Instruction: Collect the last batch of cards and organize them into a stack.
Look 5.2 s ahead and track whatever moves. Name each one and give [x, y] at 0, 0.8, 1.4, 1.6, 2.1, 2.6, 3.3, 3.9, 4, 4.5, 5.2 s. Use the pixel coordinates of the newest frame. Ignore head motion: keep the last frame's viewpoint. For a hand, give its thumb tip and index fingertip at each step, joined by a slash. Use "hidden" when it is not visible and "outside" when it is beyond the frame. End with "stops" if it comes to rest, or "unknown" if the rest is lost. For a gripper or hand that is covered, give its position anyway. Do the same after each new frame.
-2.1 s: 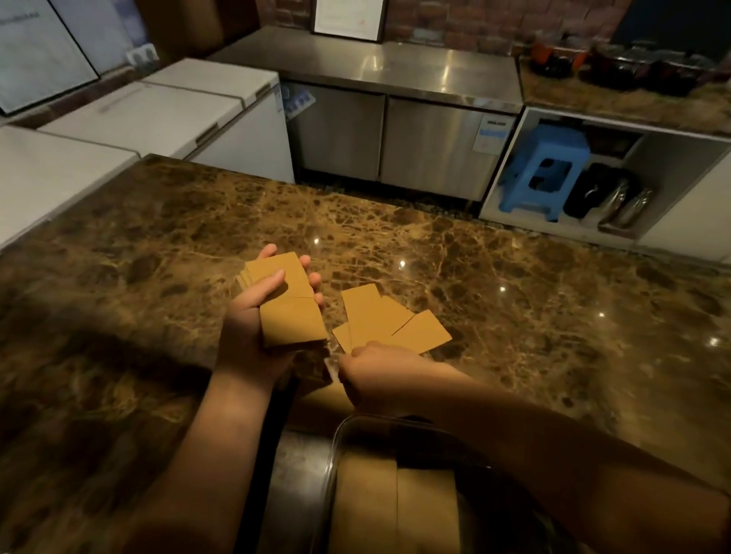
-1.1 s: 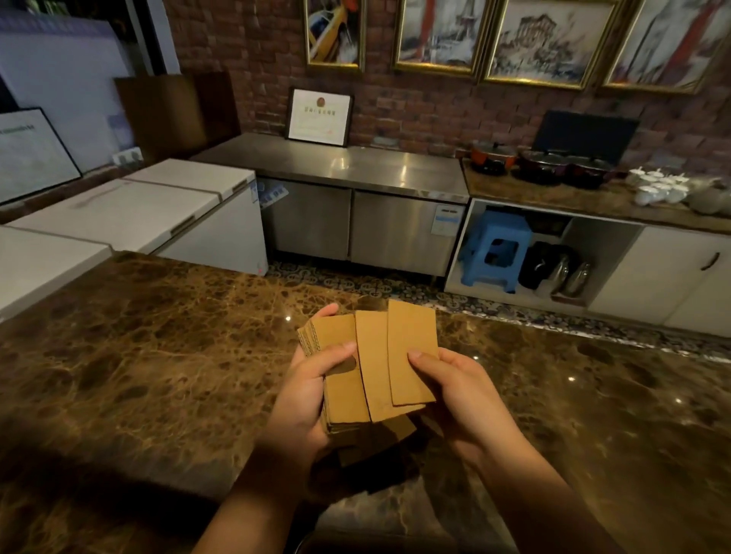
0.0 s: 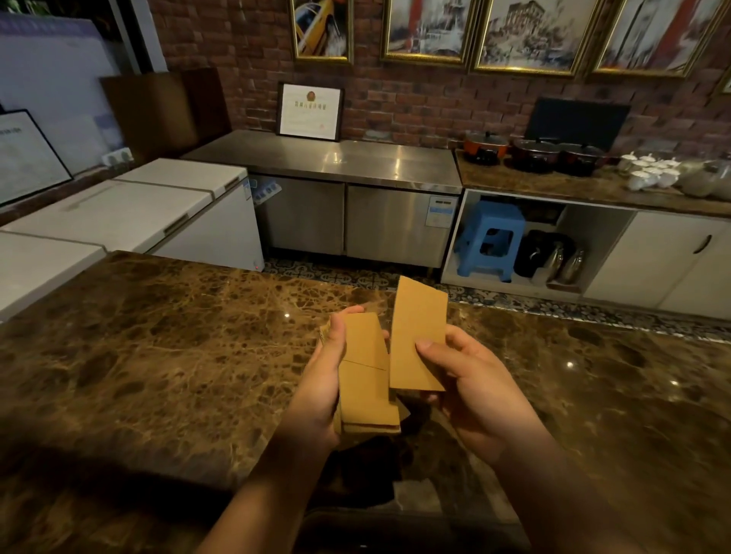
stack of brown cardboard cards: [365, 372] [365, 369] [357, 380] [335, 402] [266, 404] [286, 390] [340, 393] [349, 390] [348, 392] [333, 397] [350, 389]
pair of brown cardboard cards: [418, 334] [408, 318] hidden hidden hidden hidden hidden hidden hidden hidden hidden
pair of brown cardboard cards: hidden hidden hidden hidden [326, 394] [389, 362] [405, 349] [392, 334] [396, 339] [375, 370] [361, 379]
left hand: [339, 315]/[369, 311] [350, 314]/[367, 304] [350, 331]/[364, 319] [317, 344]/[337, 343] [255, 375]/[258, 354] [276, 354]/[280, 334] [335, 338]/[357, 322] [339, 343]/[359, 325] [346, 354]/[355, 326] [320, 335]/[360, 334] [324, 331]/[359, 327]
right hand: [418, 339]/[410, 325] [408, 341]/[421, 357] [355, 378]/[370, 341] [339, 390]/[342, 374] [302, 417]/[363, 371] [382, 355]/[382, 332] [395, 334]/[396, 315] [367, 347]/[375, 323] [378, 341]/[379, 322] [381, 348]/[375, 363] [385, 400]/[353, 376]

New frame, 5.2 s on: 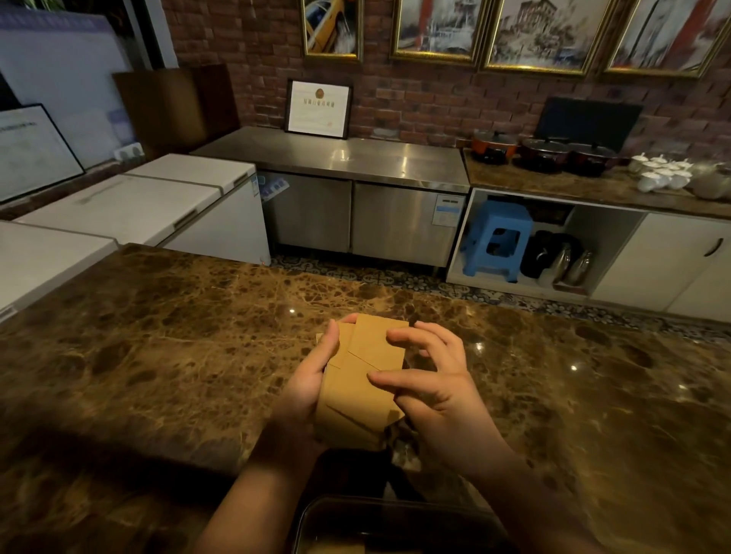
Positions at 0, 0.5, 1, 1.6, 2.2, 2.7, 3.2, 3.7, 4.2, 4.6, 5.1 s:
stack of brown cardboard cards: [360, 379] [362, 392] [301, 376] [312, 383] [350, 379] [416, 402] [435, 335] [446, 360] [434, 379] stops
single brown cardboard card: [364, 422] [364, 422] [364, 422] [376, 407] [452, 373] [436, 388] hidden hidden hidden hidden hidden
left hand: [335, 322]/[369, 320] [355, 338]/[373, 329] [290, 338]/[294, 320] [302, 341]/[307, 322] [348, 312]/[374, 306] [442, 331]/[459, 338] [454, 321]/[425, 273] [440, 339]/[435, 320] [414, 344]/[419, 341] [402, 347]/[406, 328] [395, 331]/[396, 316]
right hand: [393, 391]/[364, 367] [359, 413]/[359, 398] [384, 368]/[380, 338] [380, 403]/[386, 385] [453, 360]/[431, 338] [423, 354]/[419, 311] [464, 336]/[434, 337] [455, 381]/[467, 346] [457, 355]/[458, 346] [454, 359]/[451, 340] [483, 350]/[463, 331]

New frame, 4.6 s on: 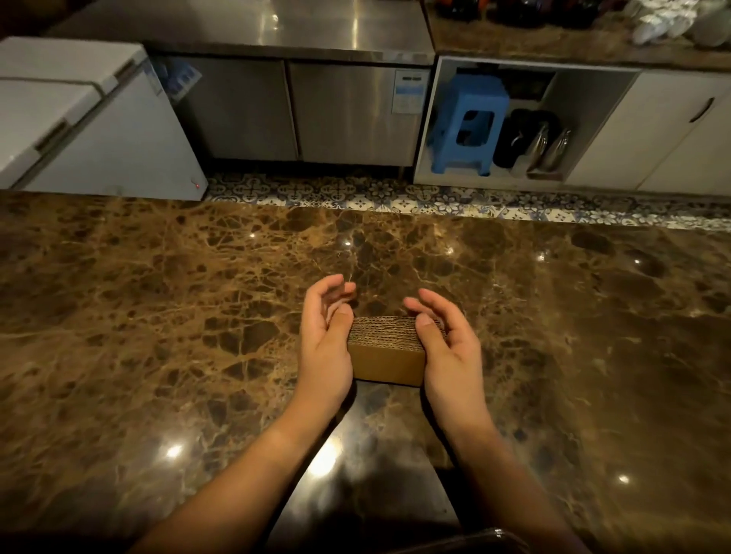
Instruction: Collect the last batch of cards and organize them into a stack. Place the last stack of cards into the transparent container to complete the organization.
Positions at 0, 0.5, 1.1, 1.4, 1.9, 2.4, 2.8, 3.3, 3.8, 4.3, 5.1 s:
stack of brown cardboard cards: [387, 348] [389, 351] [392, 355] [390, 357] [385, 355] [384, 355] [381, 360] [387, 357] [458, 299] outside outside
left hand: [343, 304]/[346, 277] [323, 292]/[329, 260] [325, 297]/[332, 264] [323, 297]/[343, 263] [319, 288]/[356, 271] [342, 328]/[356, 308] [337, 322]/[363, 318] [353, 317]/[365, 316] [445, 381]/[406, 237] outside outside
right hand: [418, 314]/[412, 289] [459, 305]/[428, 275] [461, 311]/[409, 304] [461, 304]/[408, 297] [379, 381]/[393, 328] [390, 358]/[394, 325] [426, 327]/[407, 312] [386, 380]/[399, 343] [483, 398]/[436, 275] outside/[372, 472] outside

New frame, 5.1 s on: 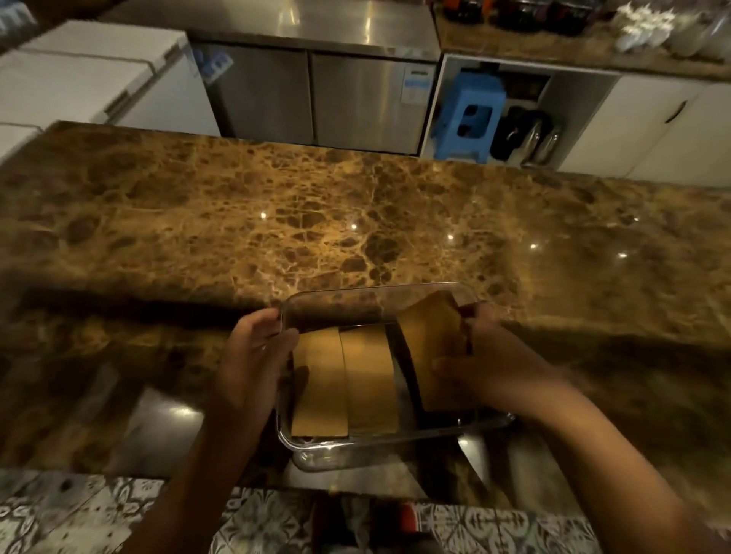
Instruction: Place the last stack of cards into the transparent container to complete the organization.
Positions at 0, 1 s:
stack of brown cardboard cards: [437, 350] [424, 370]
left hand: [290, 330]/[284, 308] [309, 317]/[292, 309]
right hand: [430, 359]/[449, 313] [406, 335]/[405, 320]

